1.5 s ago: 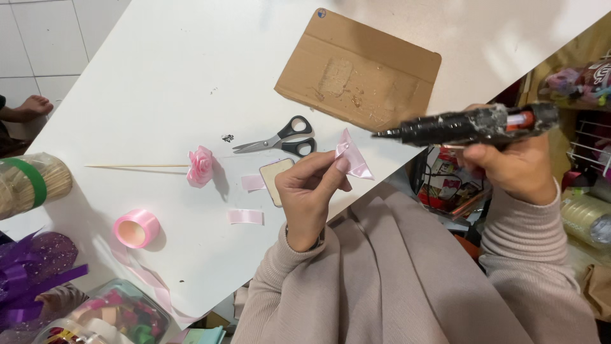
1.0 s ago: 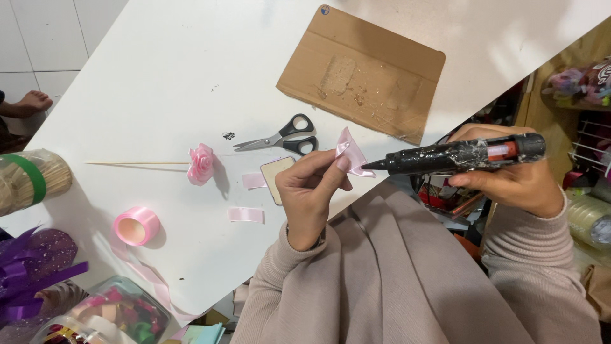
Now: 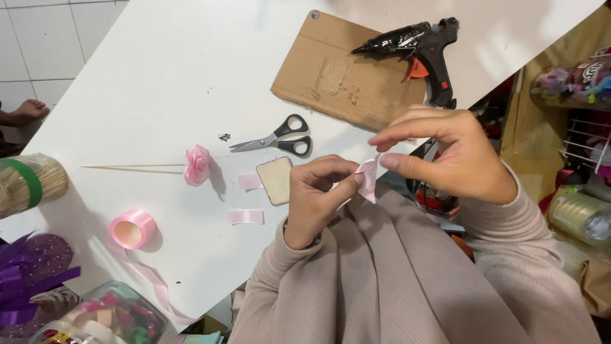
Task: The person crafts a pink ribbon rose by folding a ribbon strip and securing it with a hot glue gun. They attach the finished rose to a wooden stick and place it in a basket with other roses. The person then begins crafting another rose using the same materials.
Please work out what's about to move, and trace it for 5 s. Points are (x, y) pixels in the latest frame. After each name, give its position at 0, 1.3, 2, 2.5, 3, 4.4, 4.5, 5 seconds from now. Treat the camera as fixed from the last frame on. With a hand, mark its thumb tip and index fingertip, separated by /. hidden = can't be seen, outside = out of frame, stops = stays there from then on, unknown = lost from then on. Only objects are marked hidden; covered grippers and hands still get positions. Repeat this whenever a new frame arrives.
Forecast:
folded pink ribbon petal: (368, 178) (370, 186) (336, 149) (171, 186) (183, 186) (231, 194) (230, 195) (261, 201)
small flat beige box: (275, 180) (275, 180) (275, 180) (258, 179) (258, 175) (264, 179) (263, 181) (270, 177)
left hand: (361, 175)/(366, 175) (367, 175)/(374, 177) (328, 151)/(334, 153) (162, 194)/(179, 202) (180, 193)/(188, 208) (222, 200)/(229, 200) (222, 200)/(228, 201) (255, 202)/(262, 199)
right hand: (379, 159)/(372, 142) (374, 178)/(374, 168) (406, 110)/(398, 94) (261, 229)/(250, 183) (266, 196)/(251, 176) (270, 205)/(257, 167) (270, 206)/(258, 170) (301, 206)/(303, 205)

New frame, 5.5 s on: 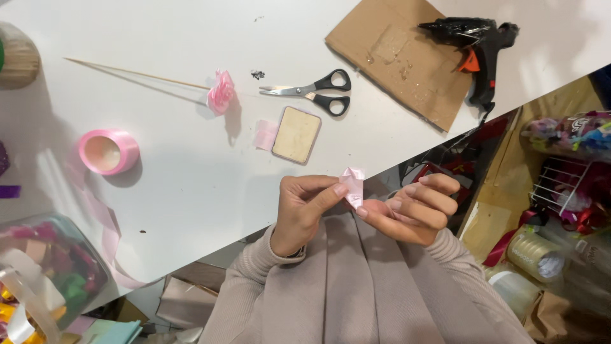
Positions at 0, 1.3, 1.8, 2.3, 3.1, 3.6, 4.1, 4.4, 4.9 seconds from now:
black hot glue gun: (479, 43) (479, 43) (479, 43) (479, 43) (479, 43) (479, 43) (479, 43) (479, 43) (497, 70)
folded pink ribbon petal: (352, 187) (344, 199) (350, 188) (350, 187) (355, 177) (403, 183) (404, 182) (383, 153) (381, 149)
left hand: (345, 187)/(349, 185) (342, 208)/(343, 210) (343, 221)/(338, 196) (344, 193)/(283, 139) (350, 187)/(291, 137) (303, 168)/(296, 162) (404, 181)/(408, 175) (377, 153)/(379, 154) (377, 152)/(377, 147)
right hand: (364, 203)/(364, 212) (359, 200)/(345, 190) (358, 188)/(355, 188) (362, 202)/(357, 175) (361, 194)/(359, 175) (398, 173)/(405, 176) (414, 186)/(416, 184) (495, 63)/(539, 39) (481, 90)/(519, 77)

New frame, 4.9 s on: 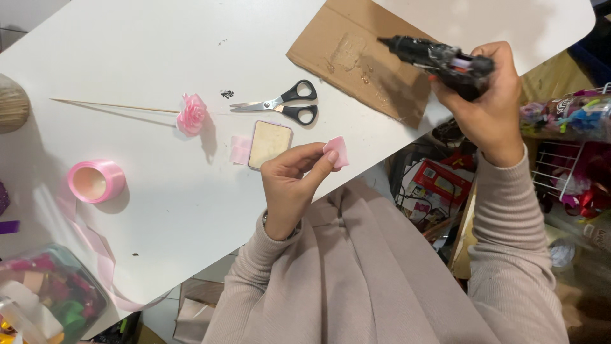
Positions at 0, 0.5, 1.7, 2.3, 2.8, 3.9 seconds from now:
black hot glue gun: (445, 63) (446, 156) (448, 129) (402, 42) (396, 67) (396, 67)
folded pink ribbon petal: (336, 152) (348, 156) (351, 163) (195, 210) (173, 243) (215, 200)
pink ribbon rose on a wooden stick: (191, 114) (191, 114) (191, 114) (191, 114) (188, 112) (293, 156)
left hand: (333, 155)/(333, 151) (346, 157)/(344, 153) (348, 162)/(349, 159) (192, 208)/(198, 210) (169, 242)/(175, 245) (217, 201)/(211, 198)
right hand: (436, 84)/(467, 67) (440, 180)/(436, 152) (439, 156)/(439, 135) (412, 52)/(446, 59) (172, 64)/(155, 111) (279, 169)/(286, 146)

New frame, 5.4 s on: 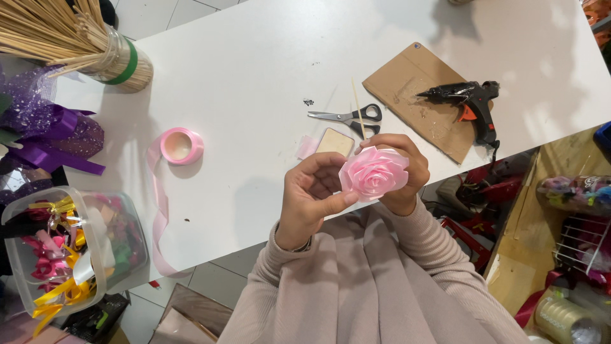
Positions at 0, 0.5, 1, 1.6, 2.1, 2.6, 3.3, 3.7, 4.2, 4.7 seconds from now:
pink ribbon rose on a wooden stick: (374, 173) (371, 174) (372, 177) (374, 161) (365, 178) (366, 171) (360, 173) (351, 176) (357, 179) (357, 171)
left hand: (357, 198)/(345, 165) (346, 183)/(350, 166) (345, 175)/(343, 169) (355, 182)/(292, 130) (350, 183)/(340, 157) (345, 165)/(342, 164) (337, 166)/(325, 128) (355, 170)/(335, 122) (353, 165)/(296, 101) (347, 197)/(344, 188)
right hand: (367, 175)/(371, 158) (362, 175)/(367, 158) (355, 177)/(364, 161) (352, 177)/(365, 143) (349, 172)/(356, 160) (353, 168)/(355, 157) (353, 176)/(352, 158) (346, 179)/(346, 162) (350, 181)/(354, 161) (341, 170)/(355, 153)

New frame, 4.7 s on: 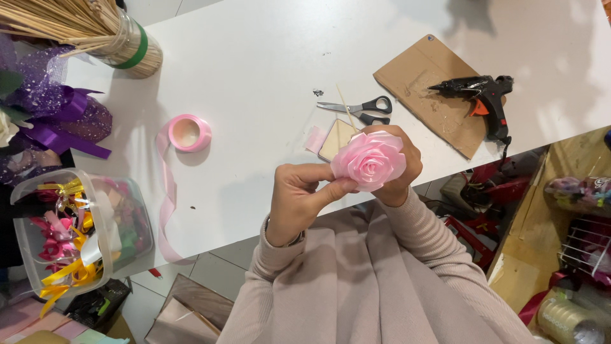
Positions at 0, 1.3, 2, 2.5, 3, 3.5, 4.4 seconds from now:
pink ribbon rose on a wooden stick: (368, 161) (361, 170) (365, 168) (356, 186) (373, 175) (372, 161) (376, 168)
left hand: (359, 186)/(356, 177) (334, 165)/(331, 156) (308, 162)/(314, 109) (375, 191)/(369, 172) (372, 187)/(349, 115) (372, 192)/(368, 181) (365, 214)/(355, 183)
right hand: (352, 160)/(366, 143) (356, 175)/(357, 157) (361, 171)/(359, 155) (353, 180)/(352, 170) (367, 170)/(368, 159) (364, 164)/(374, 149) (362, 171)/(372, 154)

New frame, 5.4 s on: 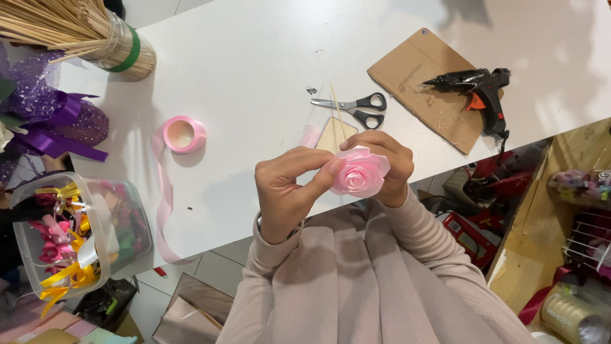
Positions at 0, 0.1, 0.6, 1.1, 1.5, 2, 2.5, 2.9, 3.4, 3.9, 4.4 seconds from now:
pink ribbon rose on a wooden stick: (358, 172) (359, 172) (371, 168) (356, 176) (354, 176) (377, 168) (351, 166) (348, 170) (368, 162) (347, 181) (353, 185)
left hand: (340, 162)/(340, 167) (341, 162)/(340, 162) (321, 149)/(312, 146) (394, 185)/(381, 135) (393, 184)/(386, 146) (362, 192)/(341, 131) (340, 177)/(346, 169) (338, 183)/(343, 177) (345, 235)/(313, 117) (379, 188)/(364, 139) (396, 193)/(400, 158)
right hand: (348, 174)/(351, 156) (345, 174)/(352, 156) (375, 160)/(373, 158) (381, 177)/(359, 165) (377, 174)/(362, 161) (383, 179)/(371, 143) (350, 164)/(357, 145) (348, 165)/(354, 146) (365, 168)/(371, 141) (339, 178)/(352, 162) (344, 177)/(349, 168)

